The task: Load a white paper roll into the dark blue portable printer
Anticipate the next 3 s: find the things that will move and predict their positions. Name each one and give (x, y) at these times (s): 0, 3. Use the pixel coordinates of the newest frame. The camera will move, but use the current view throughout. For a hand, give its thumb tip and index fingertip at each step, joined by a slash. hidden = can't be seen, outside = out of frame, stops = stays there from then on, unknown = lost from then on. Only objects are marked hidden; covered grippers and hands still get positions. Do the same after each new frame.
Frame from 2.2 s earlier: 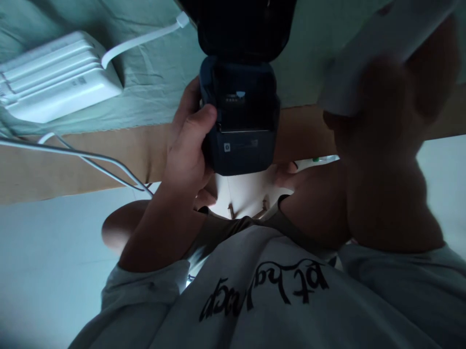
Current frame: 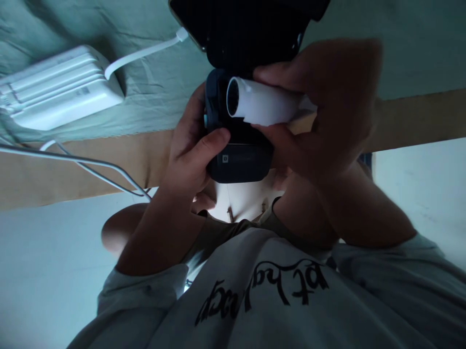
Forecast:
white paper roll: (266, 102) (243, 124)
left hand: (224, 137)/(223, 85) (193, 107)/(221, 101)
right hand: (263, 122)/(269, 81) (296, 109)/(326, 130)

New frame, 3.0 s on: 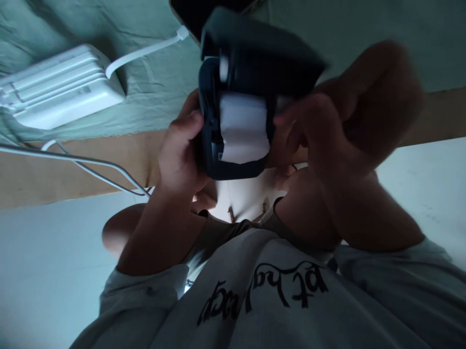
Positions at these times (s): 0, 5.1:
white paper roll: (244, 121) (244, 156)
right hand: (299, 104)/(330, 127) (253, 136)/(253, 73)

